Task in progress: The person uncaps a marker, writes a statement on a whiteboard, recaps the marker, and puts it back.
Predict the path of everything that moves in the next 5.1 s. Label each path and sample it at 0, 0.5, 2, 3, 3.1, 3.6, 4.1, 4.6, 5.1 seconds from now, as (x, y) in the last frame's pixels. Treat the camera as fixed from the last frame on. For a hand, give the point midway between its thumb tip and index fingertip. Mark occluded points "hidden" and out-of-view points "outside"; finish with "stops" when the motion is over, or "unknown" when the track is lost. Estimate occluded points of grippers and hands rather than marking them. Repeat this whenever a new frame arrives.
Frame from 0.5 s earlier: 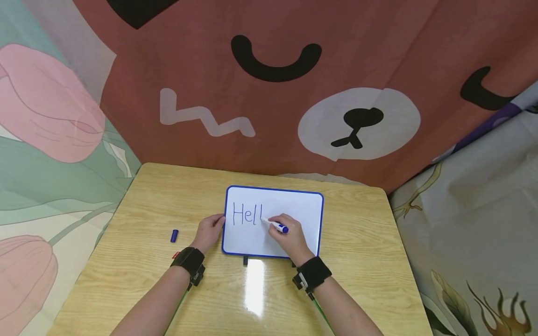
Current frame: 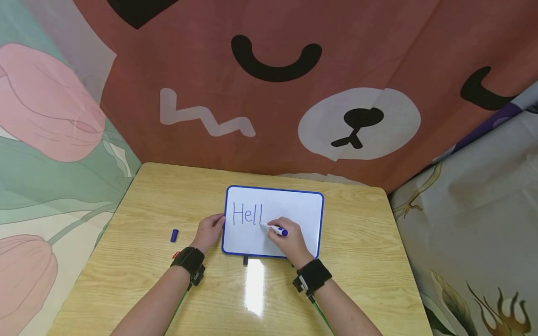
white marker with blue end: (275, 229) (276, 229) (285, 223) (283, 226) (283, 226) (285, 227) (288, 225) stops
right hand: (271, 229) (272, 229) (282, 222) (279, 226) (278, 226) (281, 228) (283, 224) stops

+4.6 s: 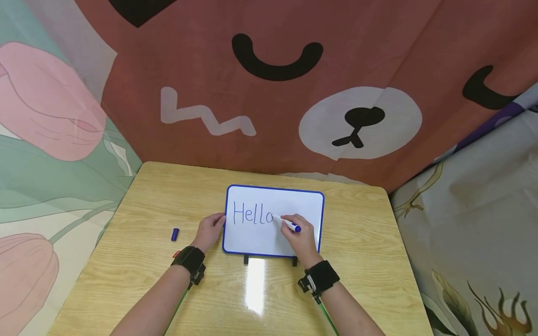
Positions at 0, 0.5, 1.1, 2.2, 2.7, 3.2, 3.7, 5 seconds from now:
white marker with blue end: (288, 222) (288, 222) (296, 226) (294, 225) (297, 228) (297, 228) (296, 224) (299, 228)
right hand: (283, 222) (284, 220) (292, 226) (291, 225) (294, 228) stops

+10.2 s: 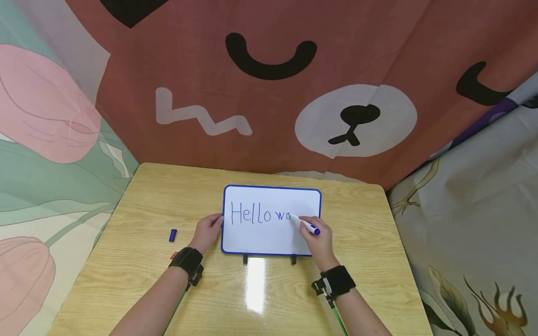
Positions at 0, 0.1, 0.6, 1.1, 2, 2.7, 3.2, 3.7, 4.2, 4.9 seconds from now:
white marker with blue end: (305, 223) (308, 223) (312, 224) (310, 225) (309, 228) (310, 223) (313, 222) (320, 222) (317, 218) (318, 224)
right hand: (302, 222) (304, 221) (309, 223) (306, 224) (306, 227) (306, 221) (308, 221) (317, 219) (315, 217) (314, 223)

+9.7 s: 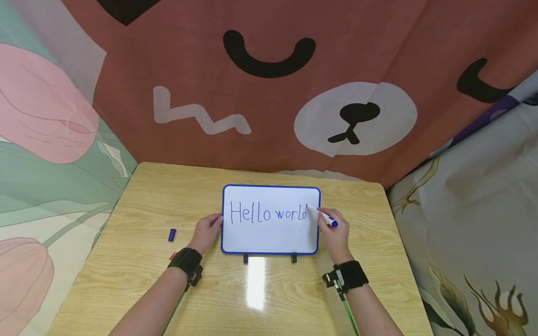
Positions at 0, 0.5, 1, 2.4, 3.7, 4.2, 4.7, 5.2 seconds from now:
white marker with blue end: (324, 216) (323, 217) (323, 221) (332, 221) (329, 221) (329, 223) stops
right hand: (320, 212) (321, 215) (320, 219) (330, 219) (326, 219) (325, 220) stops

